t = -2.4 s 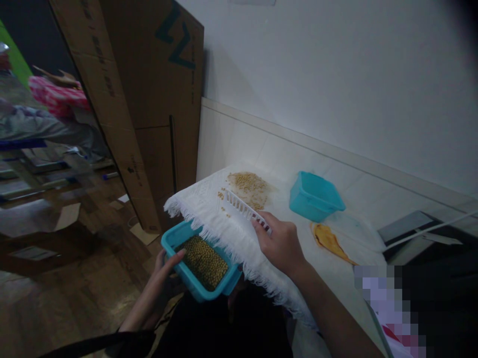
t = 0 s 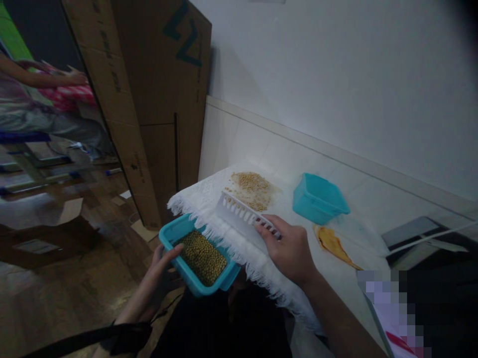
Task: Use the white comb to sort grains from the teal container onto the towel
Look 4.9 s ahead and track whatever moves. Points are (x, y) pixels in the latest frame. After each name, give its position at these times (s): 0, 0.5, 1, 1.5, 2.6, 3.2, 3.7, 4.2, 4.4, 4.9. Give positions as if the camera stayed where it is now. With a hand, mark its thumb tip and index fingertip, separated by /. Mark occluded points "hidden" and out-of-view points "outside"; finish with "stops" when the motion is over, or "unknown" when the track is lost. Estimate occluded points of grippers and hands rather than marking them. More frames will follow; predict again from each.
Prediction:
white plastic comb scraper: (244, 220) (249, 202) (248, 201) (243, 205) (242, 195) (234, 192) (236, 195) (234, 198) (231, 198) (222, 197)
teal container with beans: (200, 256) (200, 257) (200, 257) (200, 257) (199, 255) (196, 254) (195, 254) (189, 248) (189, 245) (187, 242)
left hand: (185, 242)/(176, 240) (185, 243)/(173, 240) (185, 242)/(176, 241) (185, 243)/(175, 240) (184, 239)/(173, 238) (181, 240)/(171, 239) (179, 240)/(168, 239) (175, 235)/(168, 234) (174, 231)/(169, 230) (173, 228)/(169, 227)
right hand: (260, 224)/(252, 221) (261, 206)/(255, 203) (259, 208)/(253, 203) (255, 209)/(249, 205) (250, 198)/(246, 197) (241, 193)/(237, 194) (244, 200)/(239, 200) (243, 203)/(237, 200) (240, 203)/(234, 199) (235, 201)/(227, 197)

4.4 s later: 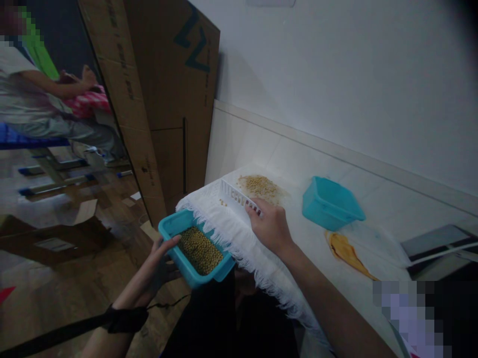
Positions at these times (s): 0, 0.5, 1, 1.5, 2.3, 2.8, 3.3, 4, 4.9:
white plastic comb scraper: (239, 202) (230, 200) (240, 209) (246, 195) (237, 191) (227, 207) (284, 204) (304, 220) (303, 224)
teal container with beans: (196, 249) (195, 245) (198, 251) (198, 251) (195, 245) (193, 244) (203, 259) (231, 280) (232, 281)
left hand: (183, 234)/(177, 233) (181, 231)/(177, 230) (184, 235)/(181, 233) (185, 236)/(177, 234) (183, 230)/(179, 229) (181, 230)/(178, 227) (190, 242)/(183, 240) (220, 261)/(207, 255) (222, 263)/(208, 253)
right hand: (248, 207)/(242, 203) (243, 205)/(235, 200) (251, 209)/(246, 208) (254, 195)/(251, 197) (245, 196)/(240, 193) (239, 209)/(231, 206) (297, 207)/(296, 206) (320, 227)/(318, 224) (318, 228)/(317, 224)

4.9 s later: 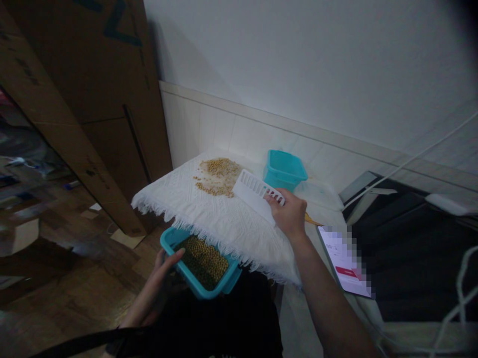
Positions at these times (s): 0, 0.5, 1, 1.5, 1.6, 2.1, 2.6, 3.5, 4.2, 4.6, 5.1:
white plastic comb scraper: (256, 195) (257, 198) (252, 198) (242, 204) (241, 206) (232, 217) (228, 219) (227, 201) (208, 179) (224, 180) hidden
right hand: (267, 195)/(267, 192) (268, 197)/(268, 194) (263, 198)/(262, 195) (253, 204)/(249, 203) (250, 206)/(247, 206) (243, 216)/(238, 216) (241, 214)/(239, 216) (238, 202)/(238, 198) (217, 175)/(220, 175) (233, 177)/(233, 175) unknown

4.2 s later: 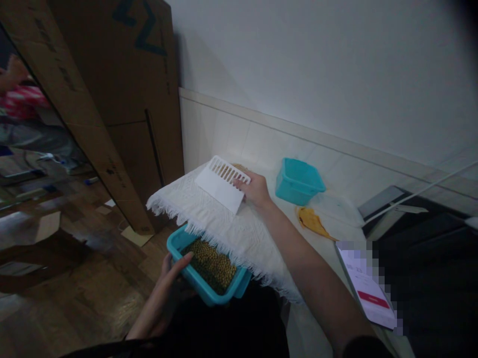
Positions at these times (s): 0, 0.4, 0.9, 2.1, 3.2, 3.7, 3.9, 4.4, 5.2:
white plastic comb scraper: (223, 184) (237, 186) hidden (251, 177) (241, 173) (238, 162) (239, 169) (236, 179) (264, 187)
right hand: (231, 181)/(234, 181) (247, 183)/(247, 181) unknown

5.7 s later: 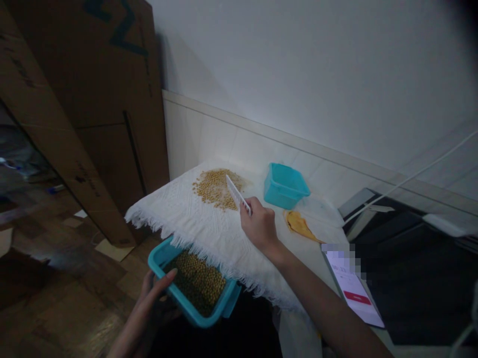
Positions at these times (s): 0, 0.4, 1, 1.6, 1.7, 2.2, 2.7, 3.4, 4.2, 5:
white plastic comb scraper: (237, 194) (241, 193) (244, 200) (247, 202) (246, 202) (242, 204) (238, 205) (257, 227) (247, 246) (255, 221)
right hand: (241, 205)/(239, 207) (251, 192)/(255, 197) (253, 199)/(260, 193) (258, 202)/(264, 195) (257, 203)/(263, 195) (250, 205)/(256, 196) (247, 205)/(251, 199) (268, 230)/(271, 226) (261, 251)/(257, 246) (267, 226)/(265, 223)

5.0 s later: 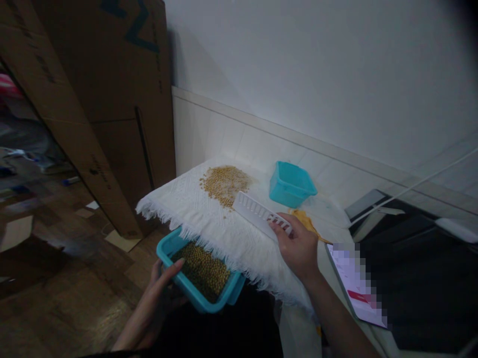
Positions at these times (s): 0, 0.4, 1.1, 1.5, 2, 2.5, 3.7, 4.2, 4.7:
white plastic comb scraper: (260, 217) (265, 215) (257, 220) (251, 221) (254, 221) (239, 240) (255, 220) (250, 222) (238, 246)
right hand: (272, 221)/(270, 219) (276, 219)/(275, 216) (270, 225)/(268, 221) (263, 226)/(259, 222) (267, 228)/(262, 224) (261, 236)/(255, 234) (267, 225)/(266, 221) (261, 228)/(259, 225) (257, 241)/(250, 241)

